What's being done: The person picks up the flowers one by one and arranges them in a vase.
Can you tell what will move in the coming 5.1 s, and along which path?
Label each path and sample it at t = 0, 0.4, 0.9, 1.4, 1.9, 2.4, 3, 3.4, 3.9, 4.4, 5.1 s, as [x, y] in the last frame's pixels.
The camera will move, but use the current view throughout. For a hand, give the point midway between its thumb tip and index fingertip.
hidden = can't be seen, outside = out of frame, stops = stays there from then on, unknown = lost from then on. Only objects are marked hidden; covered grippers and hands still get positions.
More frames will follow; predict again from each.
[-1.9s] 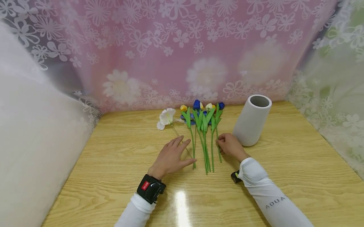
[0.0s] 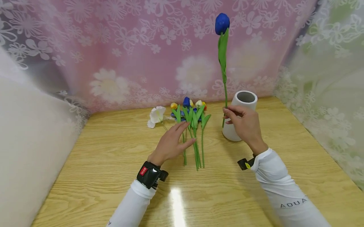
blue tulip: [224, 66] [245, 52] [282, 45] [264, 51] [257, 56] [243, 83] stops
left hand: [195, 130] [203, 123] [209, 118] [214, 120] [214, 123] [209, 126] [198, 128] [190, 129] [184, 133] [181, 134] [180, 135]
right hand: [225, 109] [238, 94] [257, 80] [255, 91] [252, 96] [252, 102] [225, 117] [210, 126] [205, 136] [204, 140] [203, 139]

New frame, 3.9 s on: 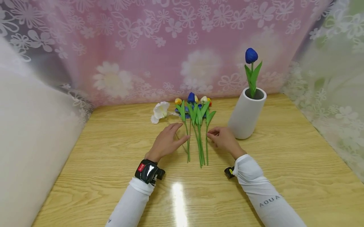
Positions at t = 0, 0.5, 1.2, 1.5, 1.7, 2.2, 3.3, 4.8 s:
yellow and red tulip: [208, 125] [207, 125] [206, 126] [209, 124] [210, 121] [215, 107] [249, 59] [299, 50]
left hand: [188, 130] [185, 131] [185, 132] [186, 131] [187, 131] [195, 129] [211, 120] [225, 114]
right hand: [210, 134] [208, 137] [207, 136] [209, 133] [211, 131] [216, 123] [240, 91] [276, 78]

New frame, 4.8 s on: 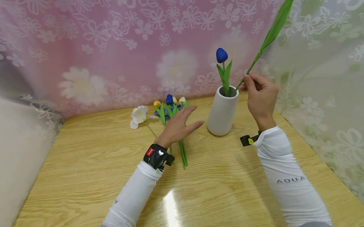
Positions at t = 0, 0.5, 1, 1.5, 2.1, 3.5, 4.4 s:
yellow and red tulip: [263, 49] [236, 62] [224, 76] stops
cream white tulip: [183, 103] [183, 103] [183, 103] [183, 103] [183, 103] [183, 117] [194, 88]
left hand: [202, 114] [200, 118] [194, 121] [183, 125] [172, 128] [169, 131] unknown
right hand: [246, 76] [233, 88] [223, 102] [199, 119] [184, 133] [188, 130] [200, 113]

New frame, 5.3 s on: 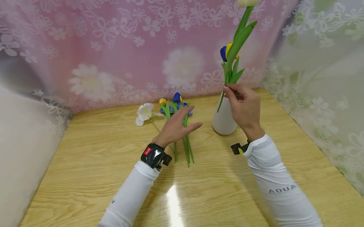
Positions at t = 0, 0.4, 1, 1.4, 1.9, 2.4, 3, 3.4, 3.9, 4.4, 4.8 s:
cream white tulip: [231, 58] [260, 51] [277, 47] [258, 52] [239, 75] stops
cream tulip with yellow base: [183, 105] [183, 105] [183, 105] [183, 105] [183, 105] [183, 105] [180, 120] [182, 121] [186, 113] [186, 96] [191, 81]
left hand: [200, 114] [205, 110] [208, 112] [205, 115] [198, 121] [183, 125] [176, 130] unknown
right hand: [226, 88] [244, 75] [256, 70] [245, 79] [234, 97] [198, 121] [187, 135] [189, 130] [194, 124] [200, 110] [207, 96]

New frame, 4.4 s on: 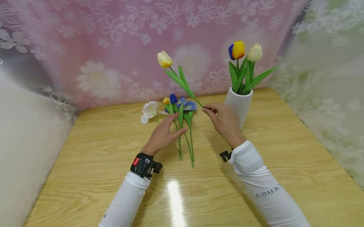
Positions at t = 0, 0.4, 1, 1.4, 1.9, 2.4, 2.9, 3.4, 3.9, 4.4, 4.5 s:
cream tulip with yellow base: [192, 95] [199, 80] [206, 67] [218, 57] [232, 56] [234, 51] [221, 53] [227, 58] [230, 80] stops
left hand: [186, 120] [189, 115] stops
right hand: [205, 109] [213, 96] [225, 82] [234, 76] [242, 76] [243, 73] [234, 72] [242, 78] [245, 91] [218, 111] [210, 116]

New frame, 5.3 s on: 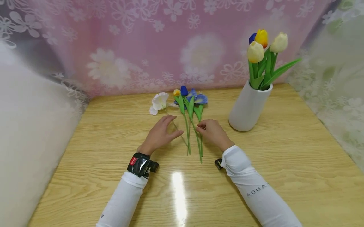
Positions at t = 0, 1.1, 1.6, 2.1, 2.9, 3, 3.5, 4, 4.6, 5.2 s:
blue tulip: [191, 113] [189, 110] [193, 98] [192, 91] [203, 77] [206, 75] [224, 63] [251, 46] [255, 51] [265, 81]
left hand: [182, 123] [177, 123] [178, 118] [181, 117] [187, 116] [187, 116] [188, 117] [188, 118] [188, 119] [191, 121]
right hand: [198, 128] [197, 125] [203, 111] [210, 101] [230, 81] [233, 78] [247, 70] [262, 68] [262, 73] [262, 96]

